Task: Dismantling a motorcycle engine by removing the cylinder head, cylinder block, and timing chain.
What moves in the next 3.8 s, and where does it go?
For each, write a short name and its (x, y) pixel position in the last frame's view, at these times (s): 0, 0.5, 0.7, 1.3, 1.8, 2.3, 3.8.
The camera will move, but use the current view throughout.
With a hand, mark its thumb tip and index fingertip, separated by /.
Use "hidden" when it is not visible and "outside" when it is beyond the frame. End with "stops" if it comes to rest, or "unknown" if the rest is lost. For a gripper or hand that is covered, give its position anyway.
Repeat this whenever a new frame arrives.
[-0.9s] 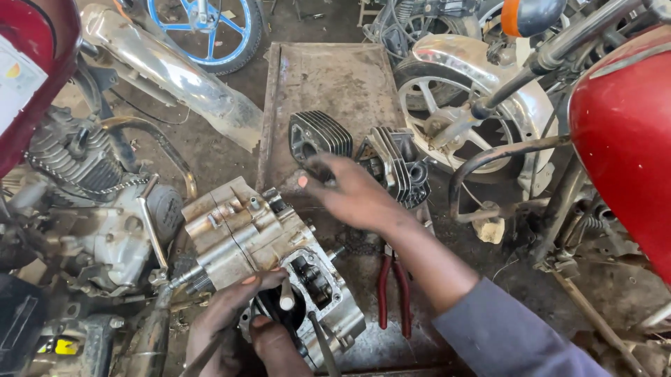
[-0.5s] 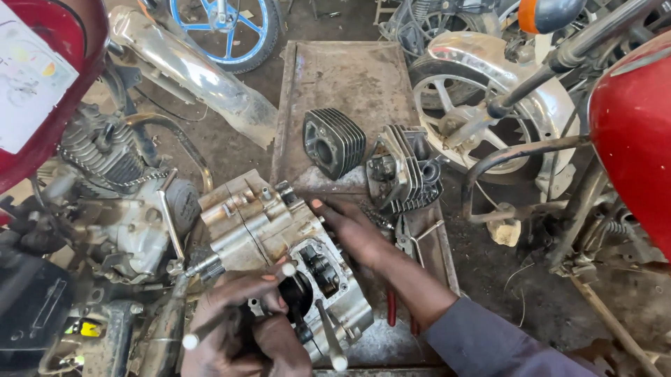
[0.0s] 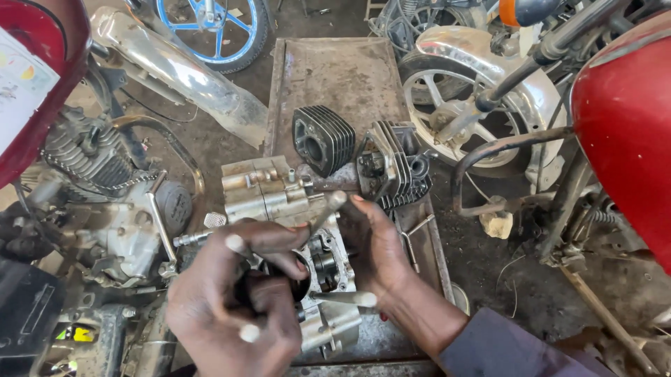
silver engine crankcase with long studs: (291, 243) (293, 229) (276, 231) (267, 232) (269, 227) (295, 244) (298, 269)
left hand: (257, 285)/(294, 238) (229, 238)/(239, 201) (198, 222)/(196, 195) (190, 243)/(201, 206) (97, 266)/(190, 220) (94, 266)/(183, 218) outside/(18, 218)
right hand: (354, 202)/(331, 202) (355, 206)/(339, 189) (343, 202)/(330, 185) (333, 189)/(332, 182) (328, 195)/(330, 201) (355, 198)/(357, 200) (335, 317)/(331, 267)

